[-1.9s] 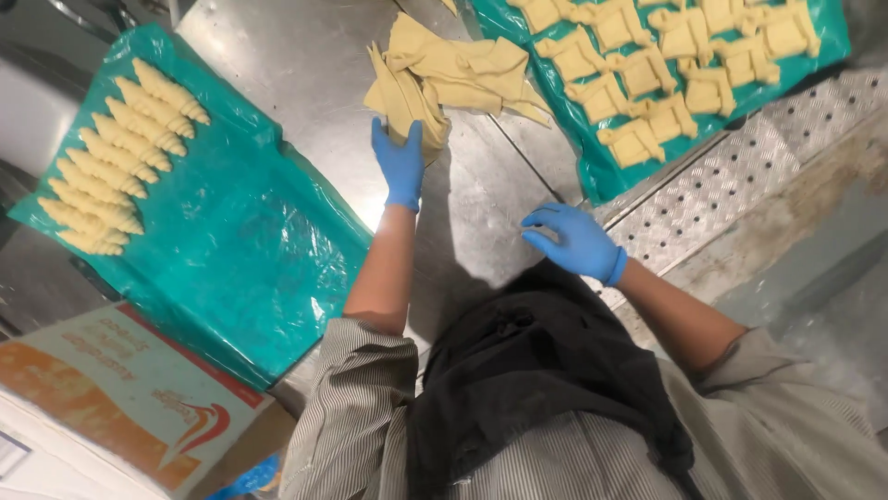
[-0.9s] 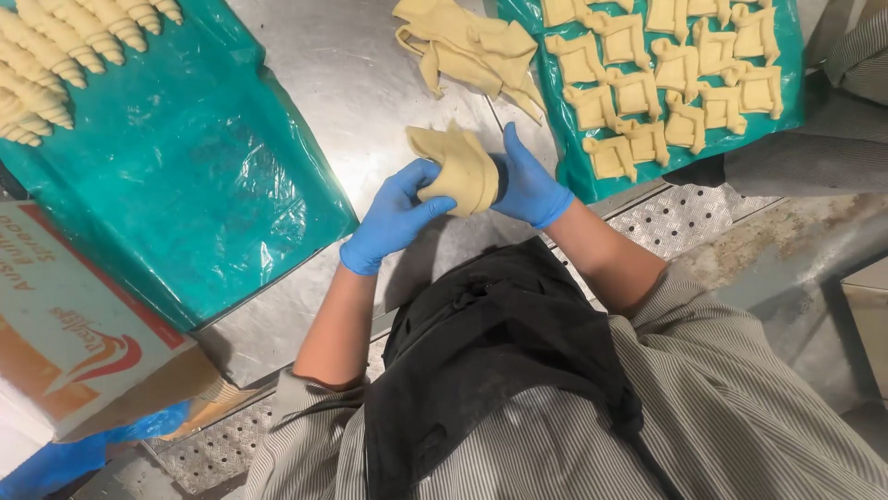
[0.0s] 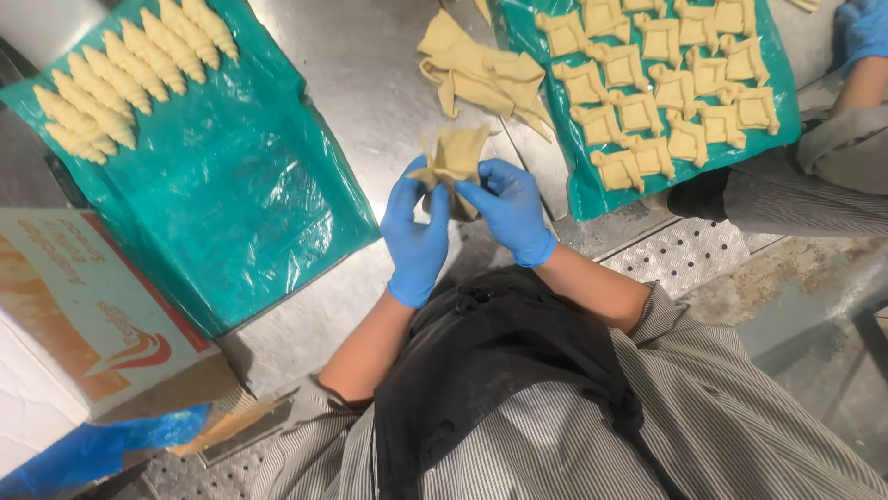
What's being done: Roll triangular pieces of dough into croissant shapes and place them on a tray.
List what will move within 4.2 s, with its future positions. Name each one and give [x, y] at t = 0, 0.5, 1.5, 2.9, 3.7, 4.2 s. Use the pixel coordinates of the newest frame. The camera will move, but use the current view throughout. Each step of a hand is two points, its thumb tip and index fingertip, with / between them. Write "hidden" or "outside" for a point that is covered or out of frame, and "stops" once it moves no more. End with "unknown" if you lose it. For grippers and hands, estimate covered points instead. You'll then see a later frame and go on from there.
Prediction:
croissant dough triangle: [455, 167] [435, 162] [452, 211] [457, 207] [474, 206] [468, 200]
left hand: [440, 189]/[422, 162] [361, 213]/[349, 192] [448, 224]/[422, 177] [508, 284]/[497, 236] [474, 246]/[468, 231] [476, 245]/[471, 230]
right hand: [463, 187]/[464, 175] [481, 100]/[473, 95] [454, 229]/[443, 228] unknown

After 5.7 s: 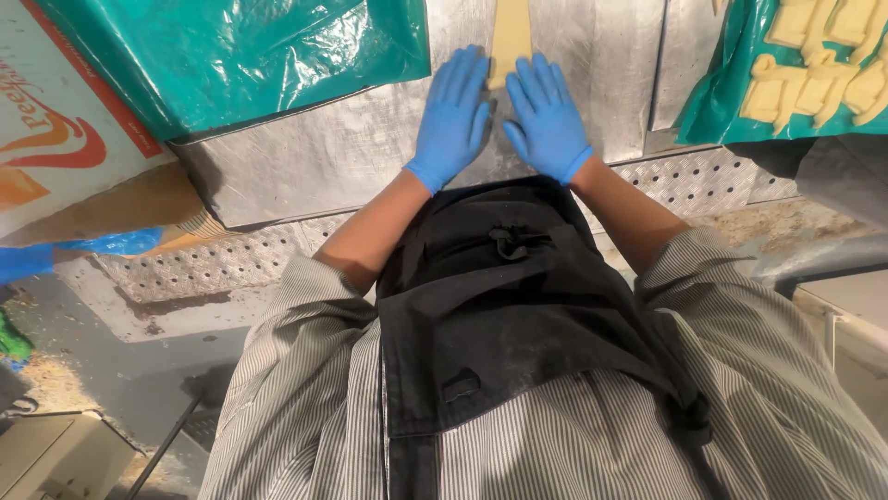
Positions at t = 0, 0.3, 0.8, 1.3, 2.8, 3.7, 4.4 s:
croissant dough triangle: [509, 49] [510, 14] outside [514, 96] [532, 179] [539, 154] [534, 152]
left hand: [489, 108]/[486, 60] [452, 128]/[441, 86] [452, 113]/[435, 67] [464, 103]/[470, 107] [451, 154]/[459, 131] [462, 136]/[476, 110] [467, 124]/[475, 104]
right hand: [505, 125]/[510, 76] [491, 102]/[496, 46] [507, 8]/outside [557, 74]/[516, 52] [557, 192]/[527, 133] [565, 165]/[534, 110] [553, 166]/[520, 97]

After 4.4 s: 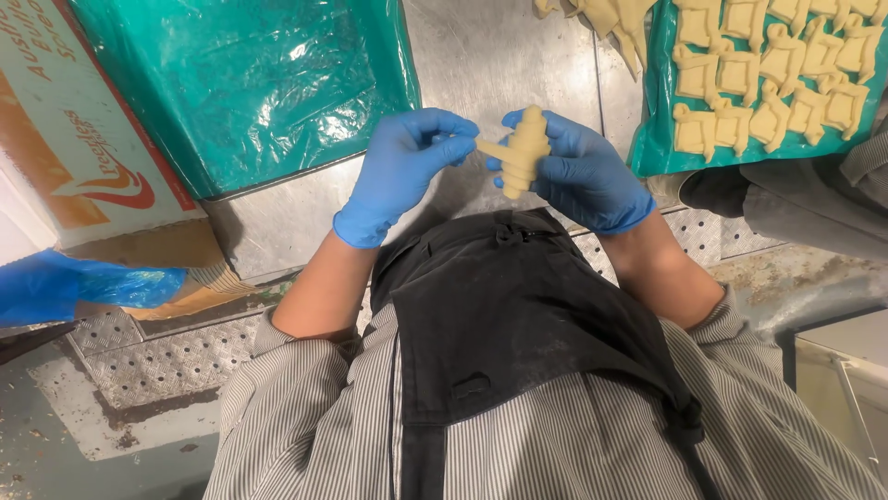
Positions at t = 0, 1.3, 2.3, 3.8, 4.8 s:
croissant dough triangle: [522, 153] outside outside hidden hidden
croissant dough triangle: hidden outside outside [511, 84] [475, 95]
left hand: [468, 141]/[473, 128] outside outside [504, 83]/[514, 73] [507, 171]/[487, 123]
right hand: [537, 163]/[507, 121] [525, 107]/[537, 73] outside [565, 66]/[555, 72] [472, 96]/[461, 92]

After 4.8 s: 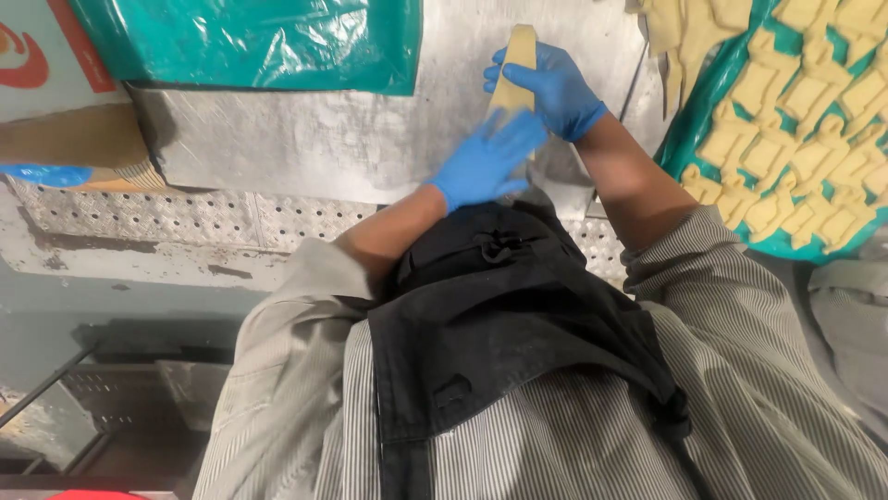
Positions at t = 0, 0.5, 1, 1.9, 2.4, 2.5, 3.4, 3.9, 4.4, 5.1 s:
croissant dough triangle: [515, 81] [508, 56] [490, 64] [496, 66] [505, 39] [506, 40] [504, 28] [510, 42] [497, 24] [509, 178]
left hand: [519, 167]/[514, 107] [509, 192]/[531, 139] [499, 162]/[499, 104] [482, 132]/[486, 121] [486, 152]/[493, 111] [487, 157]/[497, 113] [490, 140]/[493, 97] [477, 105]/[472, 53] [440, 111]/[404, 64] [472, 185]/[472, 172]

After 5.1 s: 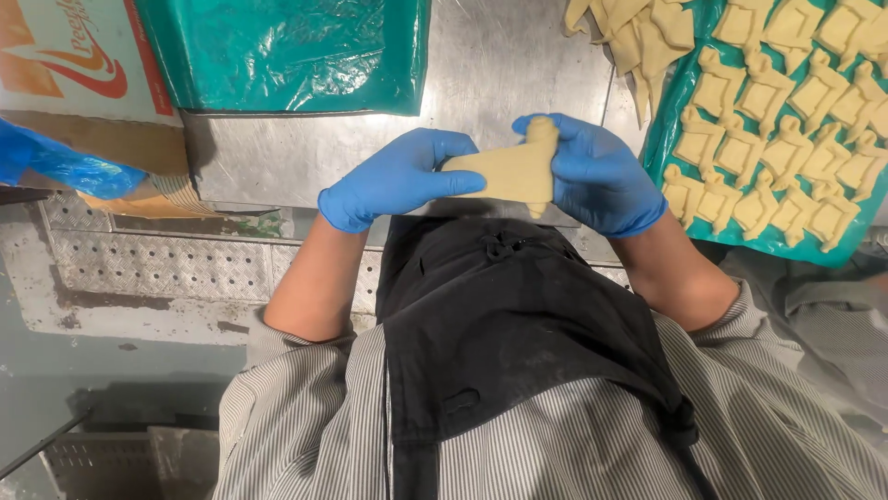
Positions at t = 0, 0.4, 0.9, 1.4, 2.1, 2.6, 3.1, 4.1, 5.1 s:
croissant dough triangle: [513, 171] [527, 179] [539, 182] [534, 180] [542, 185] [550, 181] [546, 175] [537, 123] outside
left hand: [480, 186]/[479, 180] [488, 195]/[476, 188] [490, 182]/[476, 174] [492, 180]/[487, 169] [481, 182]/[483, 172] [491, 171]/[498, 154] [499, 169]/[504, 154] [491, 166]/[495, 140] outside
right hand: [555, 162]/[523, 128] [563, 186]/[529, 143] [564, 193]/[528, 149] [559, 201]/[521, 155] [561, 193]/[525, 153] [566, 196]/[525, 156] [565, 190]/[530, 144] [541, 151]/[572, 57] [519, 23]/outside

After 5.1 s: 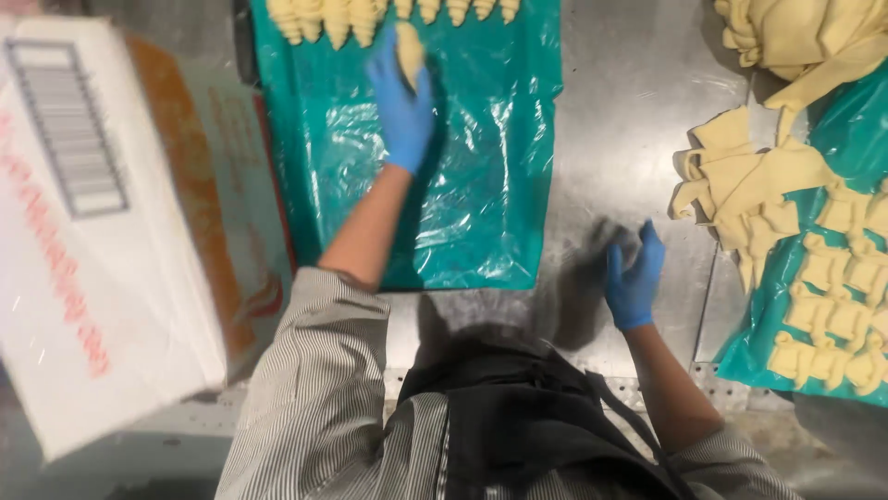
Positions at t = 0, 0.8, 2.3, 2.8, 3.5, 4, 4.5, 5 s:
croissant dough triangle: [409, 53] [411, 18] hidden hidden hidden hidden hidden hidden
croissant dough triangle: [770, 175] [770, 175] [696, 132] [724, 129] [746, 143] [747, 276] [712, 304] [663, 315]
left hand: [425, 70]/[391, 32] [434, 53]/outside [704, 111]/[682, 114] [723, 125]/[700, 118] [763, 124]/[755, 132] [797, 263]/[785, 264] [734, 255]/[729, 265] [668, 297]/[669, 279]
right hand: [613, 243]/[647, 219] [600, 274]/[625, 254] [697, 325]/[717, 313] [701, 323]/[718, 313] [707, 312]/[716, 302] [780, 270]/[758, 243] [714, 309]/[691, 280] [670, 319]/[661, 293]

